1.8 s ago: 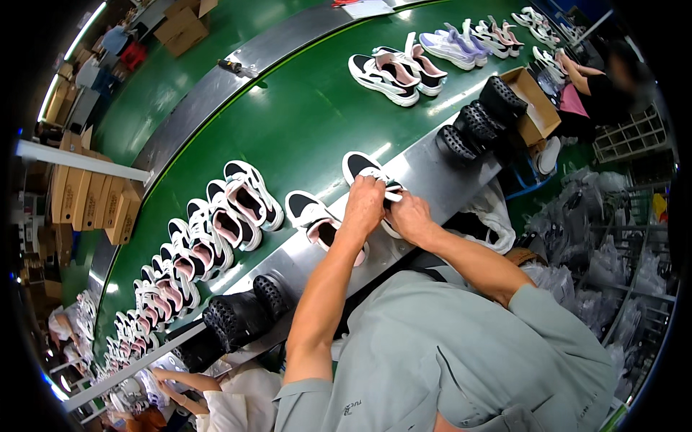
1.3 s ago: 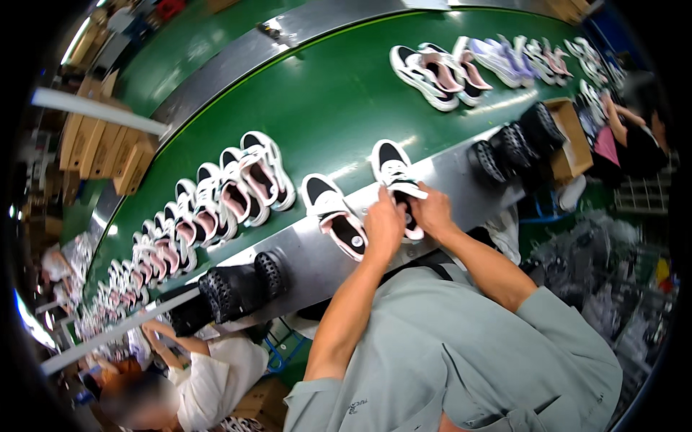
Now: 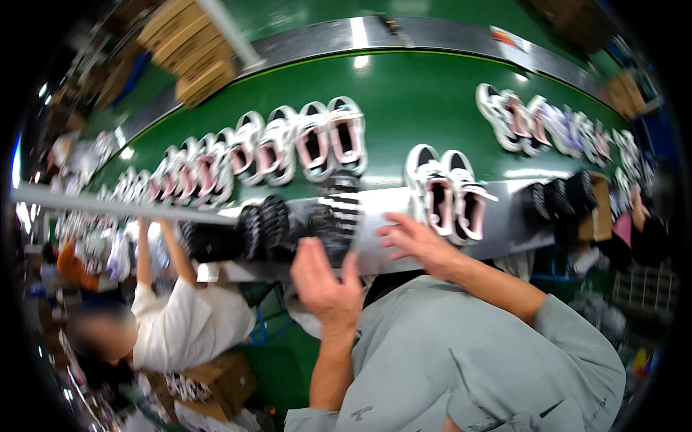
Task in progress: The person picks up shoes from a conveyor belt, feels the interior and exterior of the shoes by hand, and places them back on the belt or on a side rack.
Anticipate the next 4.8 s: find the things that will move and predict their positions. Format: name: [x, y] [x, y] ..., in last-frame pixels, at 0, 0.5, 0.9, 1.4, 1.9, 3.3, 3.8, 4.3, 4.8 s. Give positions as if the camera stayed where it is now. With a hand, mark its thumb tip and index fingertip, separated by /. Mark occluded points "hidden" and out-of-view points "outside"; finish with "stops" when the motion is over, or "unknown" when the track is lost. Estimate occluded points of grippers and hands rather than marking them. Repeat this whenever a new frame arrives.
black and white sneaker with pink lining: [464, 197] [464, 197] [464, 197] [464, 197] [464, 197] [459, 197] [435, 145] [473, 188] [485, 188]
black and white sneaker with pink lining: [429, 192] [429, 192] [451, 181] [438, 195] [434, 198] [433, 191] [405, 138] [439, 186] [440, 191]
black perforated plastic shoe insert: [337, 218] [439, 233] [458, 230] [440, 209] [436, 213] hidden hidden hidden hidden
left hand: [352, 255]/[313, 240] [434, 208]/[422, 198] [432, 191]/[421, 181] [434, 195]/[441, 191] [435, 233]/[414, 216] [446, 248]/[447, 236] [421, 186]/[415, 178] [447, 245]/[452, 227] [429, 239]/[424, 229]
right hand: [390, 234]/[384, 222] [452, 257]/[465, 225] [462, 249]/[475, 248] [440, 228]/[444, 220] [448, 222]/[459, 214] [461, 228]/[467, 215] [516, 202]/[515, 198] [511, 193]/[513, 183] [437, 204]/[425, 176]

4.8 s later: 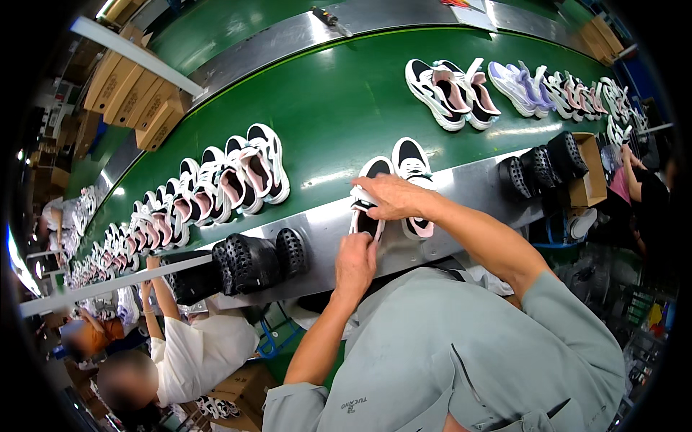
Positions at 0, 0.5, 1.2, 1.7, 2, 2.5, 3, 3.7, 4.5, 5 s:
black and white sneaker with pink lining: [413, 181] [413, 181] [413, 181] [413, 181] [413, 181] [413, 181] [413, 181] [413, 181] [442, 183] [439, 188]
black and white sneaker with pink lining: [370, 200] [370, 211] [366, 215] [367, 243] [370, 246] [361, 267] [368, 254] [372, 218] [378, 215] [378, 215]
left hand: [378, 248]/[369, 238] [360, 231]/[352, 216] [372, 248]/[374, 239] [360, 274]/[356, 258] [343, 278]/[335, 251] [339, 281]/[349, 250] [344, 276]/[337, 254] [380, 253]/[371, 245] [412, 190]/[405, 201] [424, 214]/[429, 205]
right hand: [373, 213]/[357, 183] [379, 223]/[372, 208] [371, 220]/[382, 212] [367, 241]/[380, 234] [388, 253]/[391, 253] [375, 269]/[382, 263] [373, 241]/[379, 235] [426, 229]/[432, 217] [432, 211]/[421, 197] [432, 216]/[437, 219]

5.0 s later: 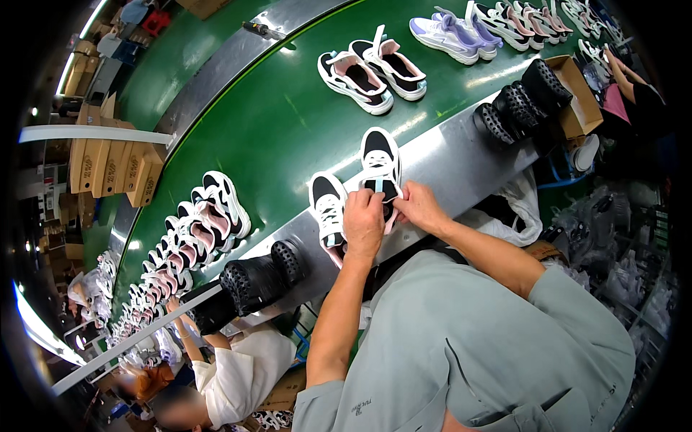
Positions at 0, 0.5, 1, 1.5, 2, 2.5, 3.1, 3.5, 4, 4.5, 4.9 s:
black and white sneaker with pink lining: [381, 175] [386, 176] [389, 184] [387, 182] [391, 180] [394, 178] [362, 181] [280, 162] stops
black and white sneaker with pink lining: [330, 216] [330, 216] [330, 216] [330, 216] [330, 216] [330, 216] [327, 197] [260, 183] [255, 191] stops
black and white sneaker with pink lining: [390, 68] [390, 68] [390, 68] [390, 68] [390, 68] [390, 68] [390, 68] [384, 71] [411, 152] [422, 155] [419, 157]
black and white sneaker with pink lining: [355, 82] [355, 82] [355, 82] [355, 82] [355, 82] [355, 82] [355, 82] [351, 89] [366, 155] [372, 166] [372, 166]
black perforated plastic shoe insert: hidden hidden hidden hidden hidden hidden hidden hidden [541, 94] [540, 103] [562, 122]
left hand: [380, 203]/[382, 192] [390, 206]/[380, 215] [379, 203]/[379, 214] [375, 203]/[380, 213] [383, 209]/[380, 212] [389, 224]/[380, 212] [378, 223]/[363, 216] [308, 203]/[295, 190] [396, 162]/[377, 129] [406, 155]/[402, 153] [408, 145]/[400, 155]
right hand: [394, 201]/[403, 202] [386, 211]/[394, 208] [362, 169]/[375, 181] [390, 198]/[399, 208] [407, 204]/[413, 194] [410, 202]/[418, 190] [404, 174]/[396, 151] [384, 119]/[369, 96] [403, 198]/[399, 191] [541, 119]/[552, 123] [557, 155]/[569, 162]

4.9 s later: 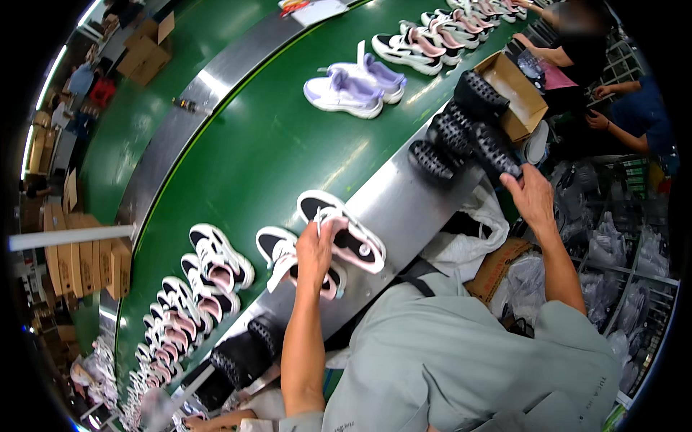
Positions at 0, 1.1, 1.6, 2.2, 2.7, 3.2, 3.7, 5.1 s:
black and white sneaker with pink lining: [343, 230] [352, 213] [351, 212] [357, 205] stops
black and white sneaker with pink lining: [292, 259] [292, 259] [315, 236] [324, 222] [324, 222] [324, 222] [320, 221] [329, 252]
black perforated plastic shoe insert: [494, 151] [357, 226] hidden hidden hidden hidden hidden hidden
black perforated plastic shoe insert: hidden hidden [226, 369] [231, 365] [256, 319] [343, 283] [368, 253] hidden
left hand: [328, 221]/[325, 230] [363, 227]/[330, 209] [364, 267]/[348, 261] [244, 374]/[235, 383] [279, 356]/[258, 360] [317, 259]/[312, 253] [324, 230]/[308, 226] [343, 276]/[317, 269]
right hand: [497, 180]/[513, 181] [371, 222]/[376, 210] [365, 221]/[367, 204] [349, 266]/[358, 259] [291, 328]/[287, 294] [358, 305]/[371, 267] [388, 260]/[402, 246] [360, 257]/[363, 238]

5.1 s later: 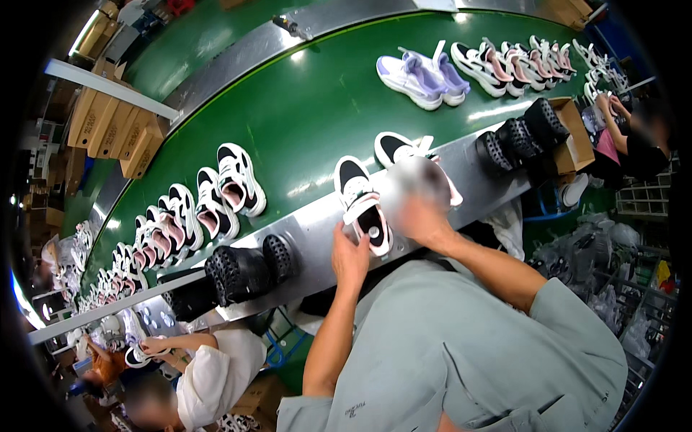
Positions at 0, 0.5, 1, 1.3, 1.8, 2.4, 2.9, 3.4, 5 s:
black and white sneaker with pink lining: [414, 165] [414, 165] [378, 173] [338, 142] [300, 140] stops
black and white sneaker with pink lining: [362, 204] [364, 200] [353, 195] [301, 148] [271, 162] stops
lavender and white sneaker: [438, 76] [438, 76] [438, 76] [438, 76] [438, 76] [426, 82] [415, 167] [403, 180] [417, 167]
lavender and white sneaker: [410, 81] [410, 81] [410, 81] [410, 81] [410, 81] [393, 85] [376, 181] [363, 199] [363, 199]
black perforated plastic shoe insert: hidden hidden hidden hidden hidden [548, 125] [548, 125] [529, 134] [425, 176]
left hand: [365, 235]/[342, 219] [362, 233]/[350, 215] [406, 235]/[398, 212] [334, 178]/[329, 166] [401, 154]/[401, 132] [431, 101]/[416, 96] [400, 211]/[394, 195] [387, 180]/[377, 177] [416, 184]/[394, 165]
right hand: [389, 221]/[398, 205] [379, 216]/[387, 199] [404, 207]/[406, 189] [540, 240]/[515, 230] [629, 319]/[613, 335] [638, 246]/[631, 239] [625, 258]/[615, 235] [516, 153]/[533, 157] [421, 182]/[428, 176]

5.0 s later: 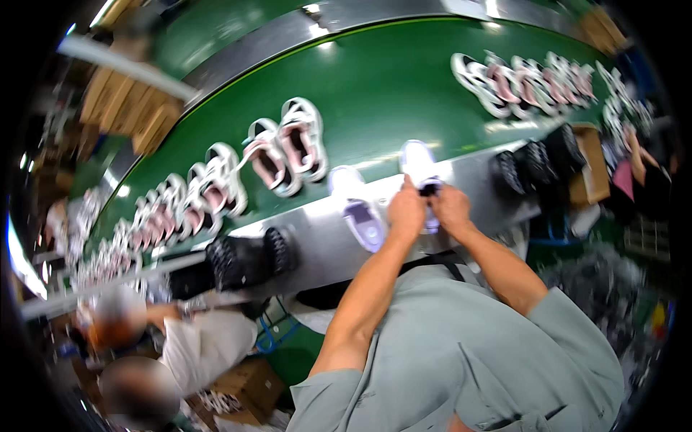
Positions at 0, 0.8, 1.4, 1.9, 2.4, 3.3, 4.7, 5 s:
lavender and white sneaker: [358, 208] [371, 202] [372, 199] [380, 188] [384, 200] [390, 195] [397, 200] [398, 196]
black perforated plastic shoe insert: hidden [232, 258] [371, 249] [407, 220] [392, 213] hidden hidden hidden
left hand: [418, 199]/[399, 175] [247, 268]/[223, 274] [362, 221]/[354, 208] [389, 189]/[378, 181] [388, 200]/[384, 198] [378, 216]/[375, 194] [398, 248]/[396, 231] [406, 244]/[411, 232]
right hand: [425, 197]/[433, 191] [386, 235]/[400, 229] [374, 254]/[380, 240] [415, 237]/[436, 231] [398, 228]/[402, 214] [397, 202]/[392, 189] [409, 207]/[410, 190] [415, 205]/[415, 185]

